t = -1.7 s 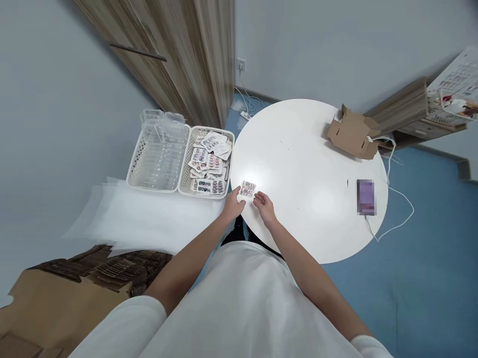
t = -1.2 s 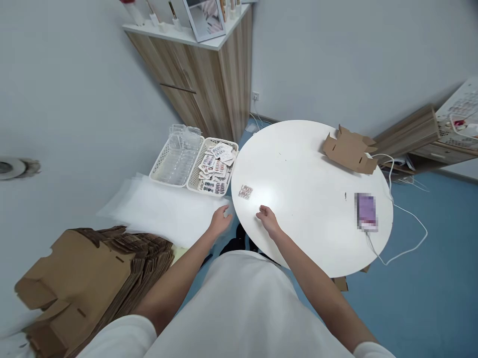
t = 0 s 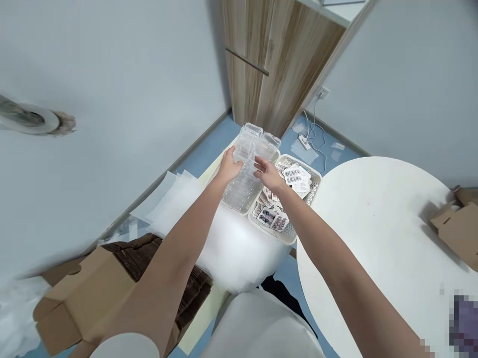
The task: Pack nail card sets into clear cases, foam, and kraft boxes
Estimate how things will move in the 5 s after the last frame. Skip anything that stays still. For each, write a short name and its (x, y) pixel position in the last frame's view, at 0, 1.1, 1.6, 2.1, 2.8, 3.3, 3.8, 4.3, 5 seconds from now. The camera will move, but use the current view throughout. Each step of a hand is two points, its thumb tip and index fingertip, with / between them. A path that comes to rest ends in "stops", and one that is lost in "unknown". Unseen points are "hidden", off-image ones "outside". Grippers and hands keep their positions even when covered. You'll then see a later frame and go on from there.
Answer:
clear hinged plastic case: (243, 154) (276, 249) outside outside outside outside outside outside outside
left hand: (241, 163)/(235, 147) (268, 254)/(262, 248) outside/(369, 353) outside outside/(403, 332) outside/(432, 330) outside/(428, 333) outside/(430, 339) outside/(410, 350)
right hand: (252, 175)/(253, 158) (288, 258)/(283, 231) outside outside outside outside outside outside outside

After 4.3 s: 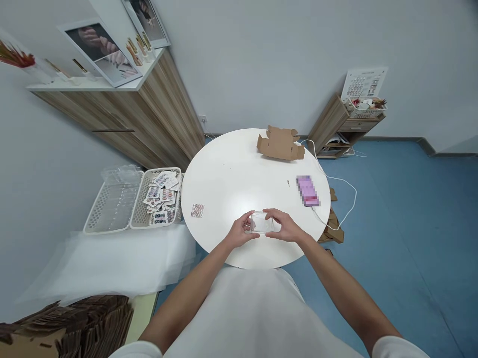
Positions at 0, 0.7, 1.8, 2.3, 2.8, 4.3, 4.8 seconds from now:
nail card with pink press-on nails: (197, 211) (197, 211) (197, 211) (197, 211) (197, 211) (200, 211) (212, 216)
left hand: (260, 237)/(255, 211) (251, 241)/(251, 226) (249, 238)/(246, 232) (250, 238)/(251, 229) (249, 240)/(247, 228) (193, 218)/(196, 205) (207, 226)/(207, 209)
right hand: (269, 237)/(266, 222) (266, 211)/(262, 218) (261, 240)/(260, 233) (264, 237)/(263, 227) (264, 240)/(265, 227) (205, 218)/(206, 206) (217, 224)/(217, 208)

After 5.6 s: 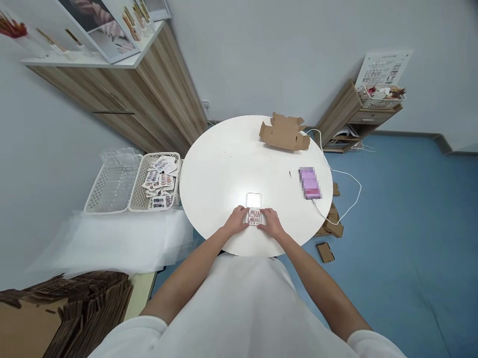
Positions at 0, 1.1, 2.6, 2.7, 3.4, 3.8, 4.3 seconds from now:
nail card with pink press-on nails: (254, 217) (252, 219) (231, 220) (230, 221) (233, 223) (233, 221) (209, 215)
clear hinged plastic case: (254, 210) (252, 212) (232, 218) (231, 220) (234, 221) (233, 220) (209, 215)
left hand: (248, 225)/(252, 211) (248, 224)/(248, 217) (220, 226)/(224, 214) (219, 226)/(224, 215) (225, 229)/(228, 223) (223, 228)/(224, 221) (204, 226)/(200, 217)
right hand: (259, 226)/(260, 212) (260, 223)/(259, 211) (244, 218)/(238, 209) (237, 223)/(237, 211) (241, 229)/(244, 220) (240, 228)/(244, 219) (214, 220)/(219, 213)

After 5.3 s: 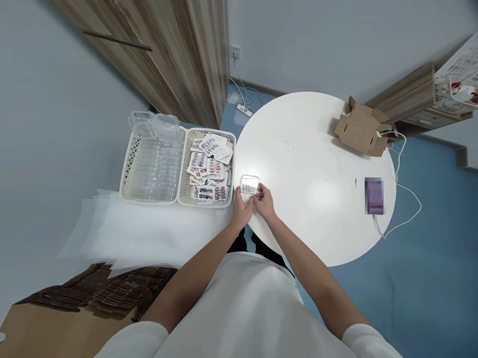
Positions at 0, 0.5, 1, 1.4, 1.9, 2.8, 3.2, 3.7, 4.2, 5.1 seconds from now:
white foam sheet: hidden hidden hidden hidden (151, 235) (151, 235) (155, 230) (160, 231) (243, 214) (299, 201)
left hand: (251, 199)/(240, 187) (251, 200)/(239, 187) (251, 220)/(244, 209) (242, 238)/(238, 230) (204, 245)/(195, 236) (205, 249)/(196, 238) (204, 247)/(194, 237) (202, 240)/(192, 233) (247, 231)/(226, 229) (296, 226)/(289, 209)
right hand: (255, 197)/(260, 184) (255, 197)/(261, 183) (272, 215)/(271, 202) (259, 230)/(254, 224) (205, 244)/(200, 229) (203, 223)/(198, 209) (196, 222)/(192, 216) (192, 238)/(177, 244) (299, 219)/(290, 209) (331, 240)/(327, 233)

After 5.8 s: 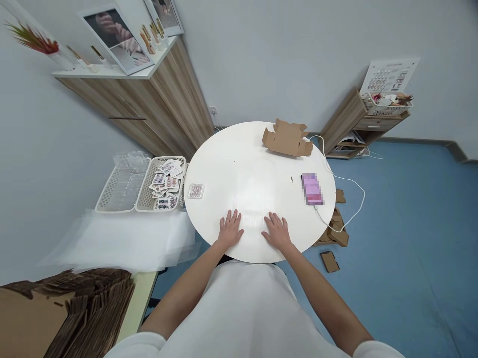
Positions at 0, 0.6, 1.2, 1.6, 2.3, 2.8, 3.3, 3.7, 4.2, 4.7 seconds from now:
nail card with pink press-on nails: (196, 191) (196, 191) (195, 192) (202, 195) (255, 220) (255, 222) (252, 224) (252, 224) (252, 224) hidden
clear hinged plastic case: (196, 191) (196, 191) (196, 192) (202, 194) (255, 219) (255, 221) (252, 224) (252, 224) (252, 224) (251, 229)
left hand: (242, 230)/(243, 215) (224, 221)/(221, 207) (195, 200)/(190, 191) (199, 203)/(198, 193) (245, 228)/(248, 218) (246, 231)/(248, 222) (242, 251)/(244, 241) (236, 244)/(240, 244) (236, 230)/(238, 226) (237, 230)/(245, 222)
right hand: (265, 232)/(265, 219) (248, 220)/(249, 209) (200, 201)/(205, 191) (209, 207)/(211, 194) (266, 233)/(261, 219) (266, 235)/(263, 221) (265, 244)/(262, 244) (262, 248)/(261, 249) (266, 238)/(265, 240) (263, 234)/(259, 230)

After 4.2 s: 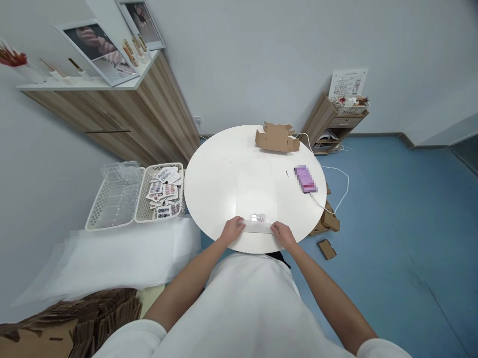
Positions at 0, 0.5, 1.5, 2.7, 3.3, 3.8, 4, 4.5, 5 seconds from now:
white foam sheet: (257, 204) (257, 206) (254, 207) (254, 215) (252, 213) (253, 212) (252, 215) (247, 213) (244, 215)
left hand: (243, 226)/(244, 222) (245, 225)/(251, 217) (251, 223)/(249, 221) (251, 228)/(253, 222) (234, 213)/(235, 205) (249, 228)/(256, 216) (248, 232)/(255, 220) (253, 236)/(258, 221) (241, 225)/(227, 219)
right hand: (273, 227)/(272, 230) (270, 226)/(265, 222) (260, 219)/(261, 221) (259, 229)/(259, 224) (271, 213)/(276, 205) (266, 214)/(269, 210) (266, 216)/(267, 217) (259, 218)/(257, 212) (254, 226)/(254, 212)

